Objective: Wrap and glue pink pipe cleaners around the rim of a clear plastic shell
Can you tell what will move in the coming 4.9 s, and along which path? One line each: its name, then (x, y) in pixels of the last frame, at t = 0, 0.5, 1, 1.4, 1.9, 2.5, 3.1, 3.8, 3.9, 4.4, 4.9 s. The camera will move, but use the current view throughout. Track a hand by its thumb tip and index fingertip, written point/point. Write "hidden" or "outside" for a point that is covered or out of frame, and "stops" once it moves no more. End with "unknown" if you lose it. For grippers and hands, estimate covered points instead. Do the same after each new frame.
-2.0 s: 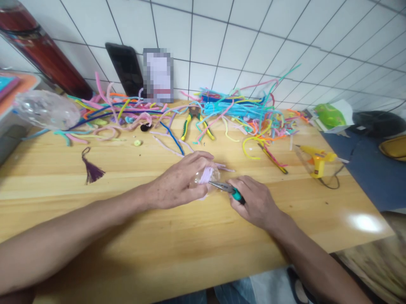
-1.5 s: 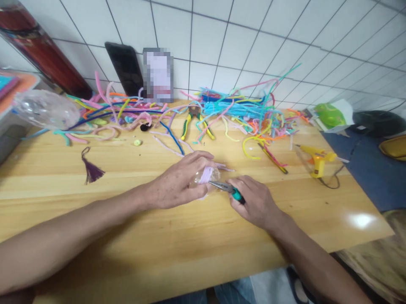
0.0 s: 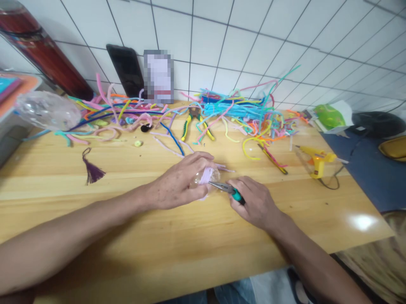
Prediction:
clear plastic shell with pink pipe cleaner trim: (207, 177) (207, 177) (207, 178) (207, 177) (207, 178) (207, 178) (207, 178) (207, 178) (206, 177) (201, 164) (201, 153)
green-handled needle-nose pliers: (233, 192) (233, 192) (234, 191) (235, 192) (236, 191) (236, 192) (235, 191) (235, 190) (235, 190) (228, 175) (225, 159)
left hand: (208, 186)/(220, 172) (207, 186)/(220, 172) (208, 186)/(221, 172) (207, 185)/(221, 172) (207, 186)/(221, 172) (207, 186)/(221, 172) (207, 185)/(222, 172) (207, 186)/(221, 171) (208, 185)/(219, 173) (201, 172)/(211, 159) (199, 159)/(207, 142)
right hand: (235, 191)/(225, 185) (235, 191)/(227, 185) (236, 190)/(228, 185) (237, 191)/(230, 185) (238, 190)/(230, 185) (237, 191)/(230, 185) (237, 191)/(229, 185) (236, 190)/(227, 183) (237, 189)/(227, 182) (230, 174)/(223, 168) (228, 160)/(220, 155)

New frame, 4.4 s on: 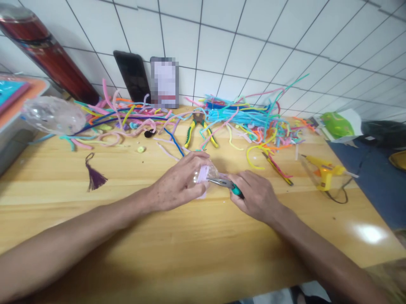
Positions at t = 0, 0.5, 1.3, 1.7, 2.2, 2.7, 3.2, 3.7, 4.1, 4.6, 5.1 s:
clear plastic shell with pink pipe cleaner trim: (205, 176) (204, 163) (203, 164) (203, 163) (202, 164) (204, 166) stops
green-handled needle-nose pliers: (232, 187) (229, 171) (229, 176) (228, 175) (238, 163) (251, 164) (262, 168) stops
left hand: (204, 183)/(215, 170) (202, 169)/(211, 152) (204, 172)/(212, 156) (204, 173)/(213, 155) (202, 172)/(211, 154) (202, 173)/(212, 156) (207, 174)/(214, 160) stops
right hand: (234, 185)/(226, 179) (232, 170)/(224, 164) (230, 174)/(223, 165) (231, 176)/(222, 164) (236, 165)/(232, 155) (246, 165)/(249, 157) (215, 164)/(219, 151) (211, 168)/(219, 146) (211, 166)/(217, 147) (211, 167)/(216, 148) (211, 165)/(214, 149)

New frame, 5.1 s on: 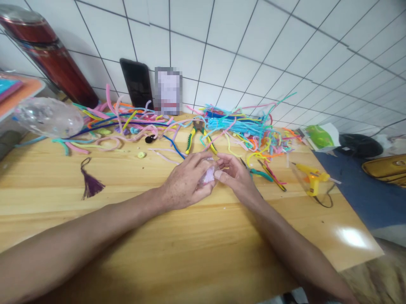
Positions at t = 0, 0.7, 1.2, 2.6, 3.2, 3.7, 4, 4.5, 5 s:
clear plastic shell with pink pipe cleaner trim: (209, 173) (209, 174) (204, 167) (225, 185) (215, 177) (213, 176) stops
left hand: (211, 180)/(216, 168) (209, 182)/(217, 168) (205, 165)/(207, 154) (215, 187)/(214, 151) (223, 192)/(209, 159) (221, 190)/(206, 158) stops
right hand: (214, 172)/(216, 156) (228, 164)/(228, 157) (224, 172)/(230, 161) (211, 205)/(242, 163) (217, 200)/(237, 178) (216, 192)/(228, 181) (217, 190)/(227, 181) (217, 191)/(225, 180) (217, 191)/(223, 181)

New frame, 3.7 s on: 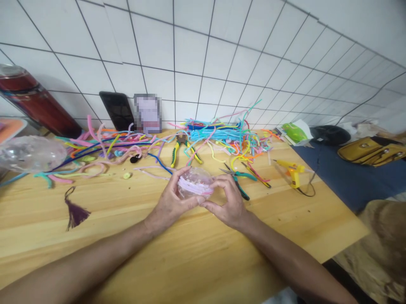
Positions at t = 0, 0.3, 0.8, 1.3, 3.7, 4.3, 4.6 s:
clear plastic shell with pink pipe cleaner trim: (195, 185) (195, 185) (194, 184) (193, 185) (208, 188) (206, 188) (205, 187)
left hand: (203, 197)/(189, 169) (203, 197)/(189, 169) (203, 195)/(189, 169) (204, 195)/(189, 170) (191, 189)/(193, 184) (194, 191)/(194, 190) (196, 193)/(193, 188)
right hand: (200, 199)/(208, 187) (202, 197)/(208, 188) (202, 198)/(206, 186) (202, 198)/(204, 188) (202, 211)/(217, 167) (199, 202)/(212, 169) (199, 201)/(213, 168)

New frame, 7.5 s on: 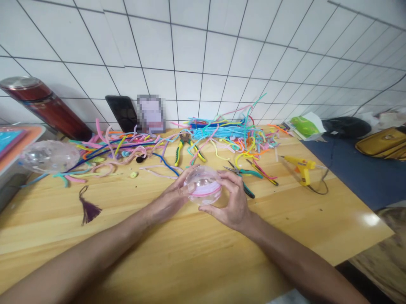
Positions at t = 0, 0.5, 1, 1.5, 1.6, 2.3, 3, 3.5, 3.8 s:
clear plastic shell with pink pipe cleaner trim: (204, 187) (203, 186) (206, 193) (207, 192) (208, 192) (206, 198) (206, 196) stops
left hand: (194, 184)/(203, 166) (202, 200)/(198, 166) (207, 212)/(207, 173) (204, 210)/(206, 173) (205, 210)/(207, 173) (208, 220)/(201, 176) (207, 220)/(203, 176) (205, 214)/(206, 178) (204, 213)/(205, 179)
right hand: (198, 206)/(217, 179) (210, 206)/(219, 165) (212, 212)/(213, 173) (209, 211)/(213, 173) (209, 212)/(214, 173) (214, 219)/(216, 178) (213, 217)/(213, 176) (220, 201)/(210, 177) (220, 202)/(210, 178)

